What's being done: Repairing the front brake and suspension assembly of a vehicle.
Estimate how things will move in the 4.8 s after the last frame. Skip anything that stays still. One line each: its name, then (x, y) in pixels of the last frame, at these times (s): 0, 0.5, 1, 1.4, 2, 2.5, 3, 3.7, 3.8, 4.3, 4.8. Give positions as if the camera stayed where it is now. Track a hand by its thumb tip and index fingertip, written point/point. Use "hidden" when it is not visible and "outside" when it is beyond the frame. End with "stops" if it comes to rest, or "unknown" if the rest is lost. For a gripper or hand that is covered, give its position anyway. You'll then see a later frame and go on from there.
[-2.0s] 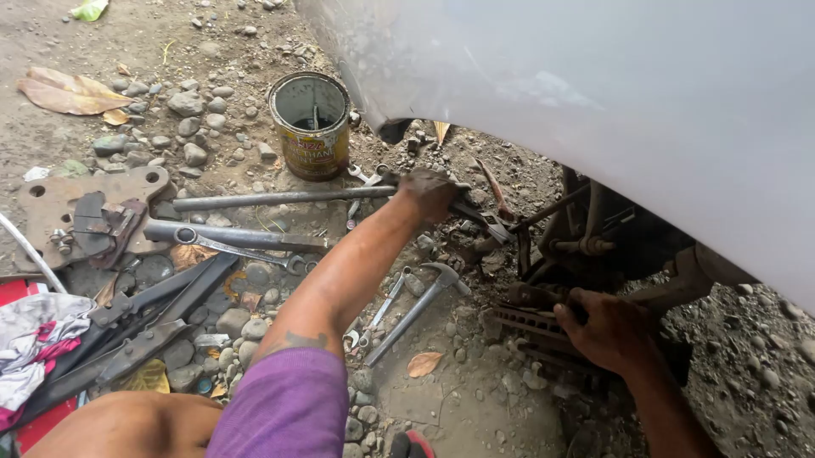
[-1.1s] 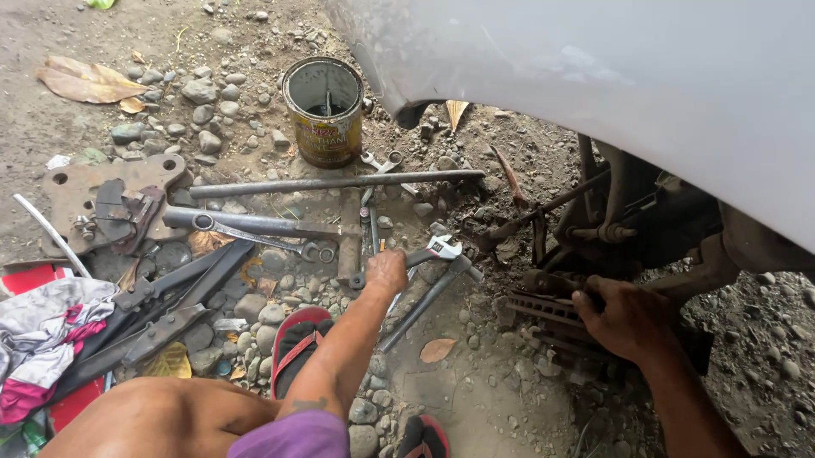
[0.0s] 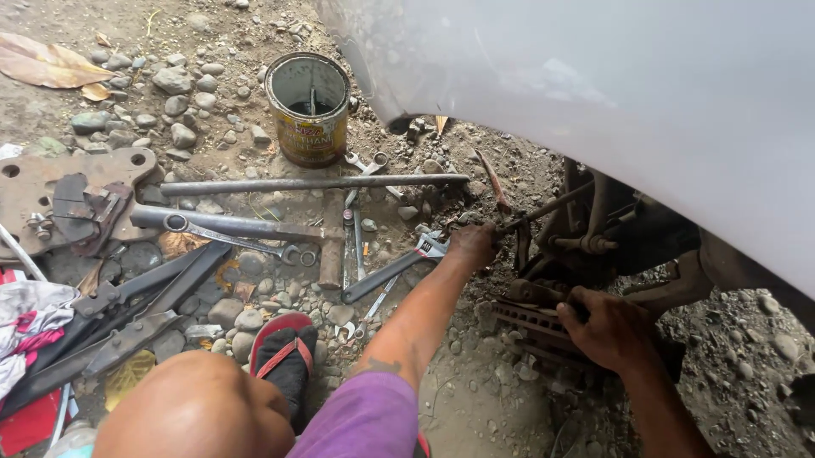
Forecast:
rusty tie rod end: (492, 235) (491, 217) (508, 241) (512, 241) (509, 246) (508, 246) (505, 249) (510, 245) (510, 243) (500, 245) (490, 251)
left hand: (493, 252)/(489, 237) (491, 242)/(489, 231) (508, 268)/(509, 256) (515, 268)/(510, 252) (513, 265)/(505, 253) (508, 267)/(501, 251) (508, 270)/(501, 257) (512, 249)/(505, 243) (513, 249)/(508, 241) (501, 256)/(501, 240) (497, 268)/(486, 246)
right hand: (563, 308)/(572, 314) (569, 305)/(576, 309) (566, 309)/(574, 306) (562, 308)/(569, 299) (566, 306)/(563, 296) (565, 306)/(564, 297) (563, 305)/(564, 297) (558, 305)/(557, 299) stops

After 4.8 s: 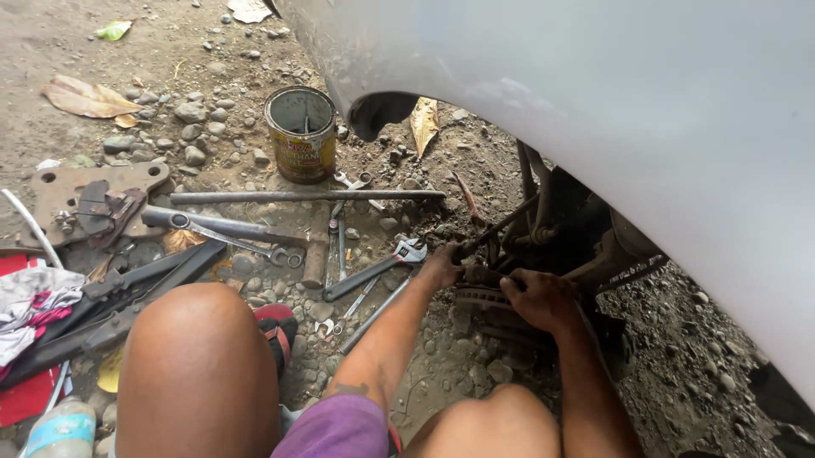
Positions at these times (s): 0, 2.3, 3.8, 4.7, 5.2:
long silver combination wrench: (229, 239) (229, 239) (229, 239) (231, 228) (319, 167)
rusty tie rod end: (463, 251) (495, 237) (458, 221) stops
dark locking pliers: (493, 251) hidden (531, 253) (503, 242) (501, 237)
left hand: (468, 264)/(460, 246) (497, 254)/(498, 252) (410, 235)/(400, 228) (256, 227)/(238, 240) (323, 189)/(344, 181)
right hand: (508, 280)/(512, 283) (537, 286)/(555, 267) (544, 244)/(539, 253) (504, 239)/(510, 244) (502, 233)/(503, 243)

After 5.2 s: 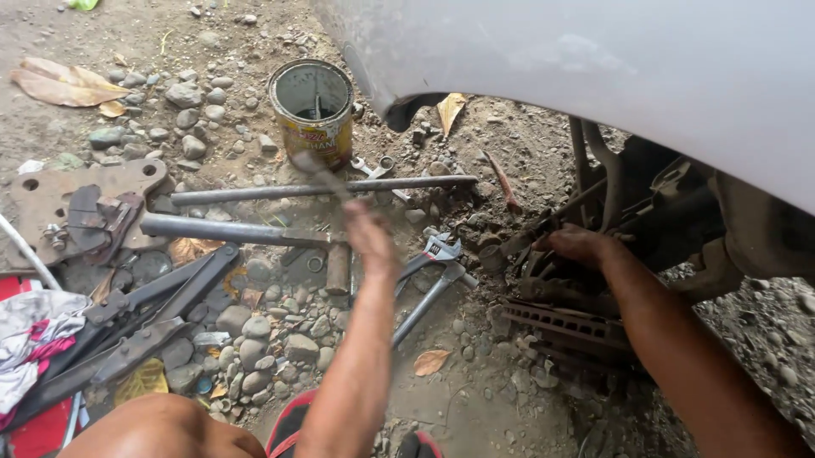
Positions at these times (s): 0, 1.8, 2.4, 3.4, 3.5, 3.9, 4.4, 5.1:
long silver combination wrench: (336, 187) (515, 174) (526, 176) (409, 310) stops
left hand: (340, 206)/(362, 194) (516, 165)/(529, 184) (541, 157)/(539, 163) (491, 246)/(491, 253) (485, 242)/(493, 263) (512, 265)/(496, 247) (512, 280)/(472, 241) (516, 311)/(495, 260)

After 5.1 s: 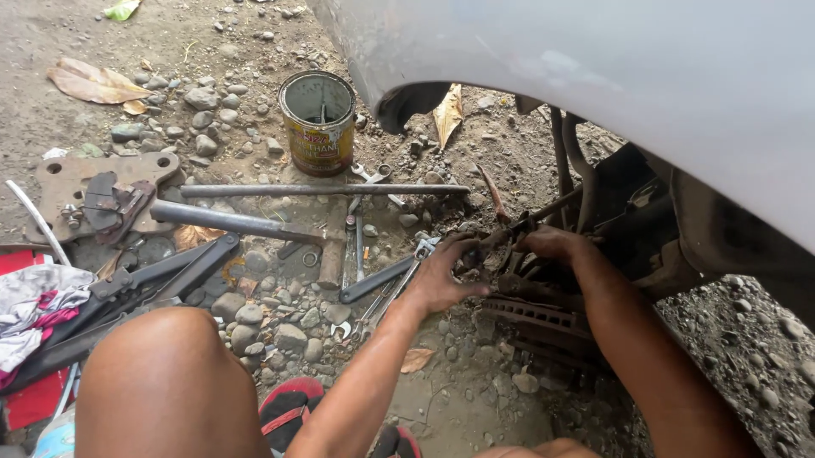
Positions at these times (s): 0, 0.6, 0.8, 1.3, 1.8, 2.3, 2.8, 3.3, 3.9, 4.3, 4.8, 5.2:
left hand: (493, 292)/(476, 246) (462, 248)/(455, 237) (473, 258)/(466, 253) (487, 264)/(463, 238) (470, 240)/(462, 262) (455, 242)/(473, 270) (460, 237)/(471, 259) (453, 238)/(486, 270) (460, 233)/(470, 250) (485, 274)/(471, 246) (489, 278)/(469, 241) (462, 233)/(465, 250)

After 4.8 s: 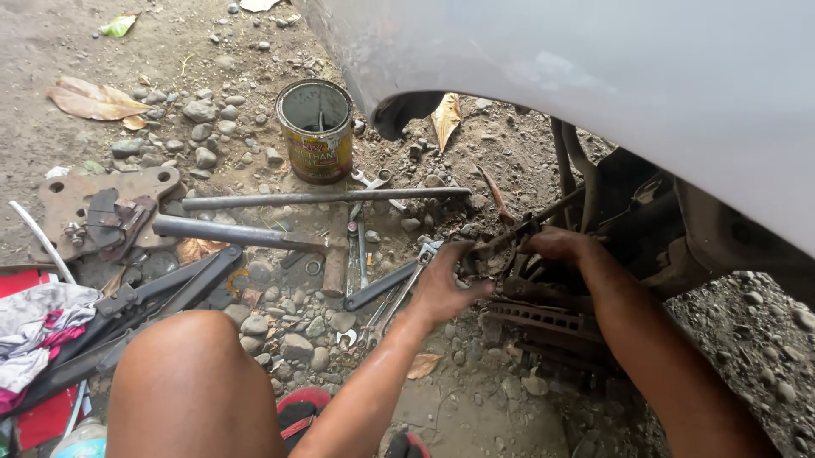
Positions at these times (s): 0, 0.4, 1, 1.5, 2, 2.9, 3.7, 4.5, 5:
rusty tie rod end: (486, 251) (487, 252) (490, 251) (487, 246) (480, 249) (484, 249) (482, 247) (421, 211) (150, 185)
left hand: (489, 279)/(468, 242) (461, 235)/(465, 251) (466, 239)/(474, 273) (483, 249)/(482, 251) (478, 282)/(465, 244) (481, 266)/(463, 224) (468, 249)/(475, 253) (416, 217)/(426, 210) (167, 176)/(164, 161)
right hand: (521, 249)/(526, 251) (523, 252)/(527, 255) (524, 247)/(529, 248) (533, 255)/(531, 260) (522, 249)/(526, 251) (530, 257)/(529, 261) (523, 249)/(526, 250) (531, 247)/(540, 259) (531, 253)/(538, 263)

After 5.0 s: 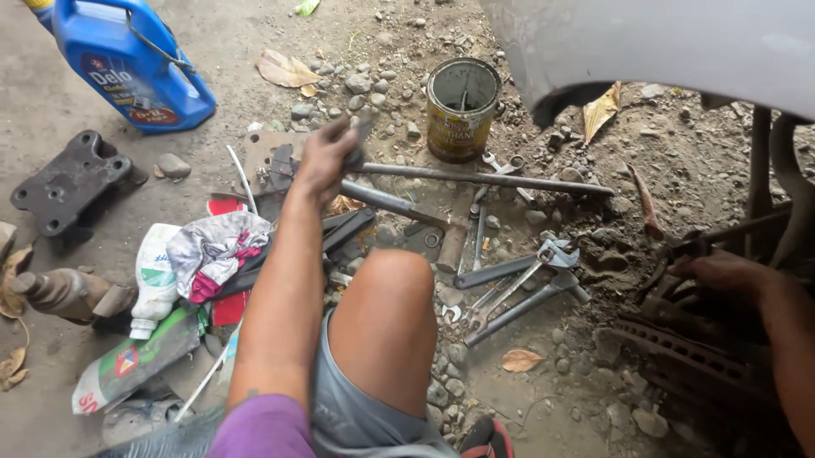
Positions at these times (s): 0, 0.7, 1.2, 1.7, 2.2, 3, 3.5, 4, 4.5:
long silver combination wrench: (511, 288) (511, 288) (511, 288) (533, 271) (582, 237) (616, 243) (627, 255) (627, 253) (645, 276)
rusty tie rod end: (355, 140) (291, 175) (310, 158) (310, 158) (310, 158) hidden hidden hidden hidden
dark locking pliers: (672, 265) (699, 268) (692, 271) (671, 256) (667, 258) (683, 257) (676, 253) (686, 264) (689, 267)
left hand: (357, 135)/(352, 122) (296, 185)/(285, 174) (395, 141)/(396, 126) (524, 291)/(520, 281) (589, 240)/(580, 245) (628, 263)/(620, 259) (647, 280)/(631, 264) (650, 264)/(631, 268) (656, 300)/(644, 293)
right hand: (675, 270)/(680, 282) (699, 268)/(701, 281) (685, 272)/(693, 286) (670, 268)/(687, 280) (677, 258)/(676, 269) (683, 252)/(671, 247) (675, 256)/(692, 267) (689, 257)/(673, 261) (695, 270)/(672, 261)

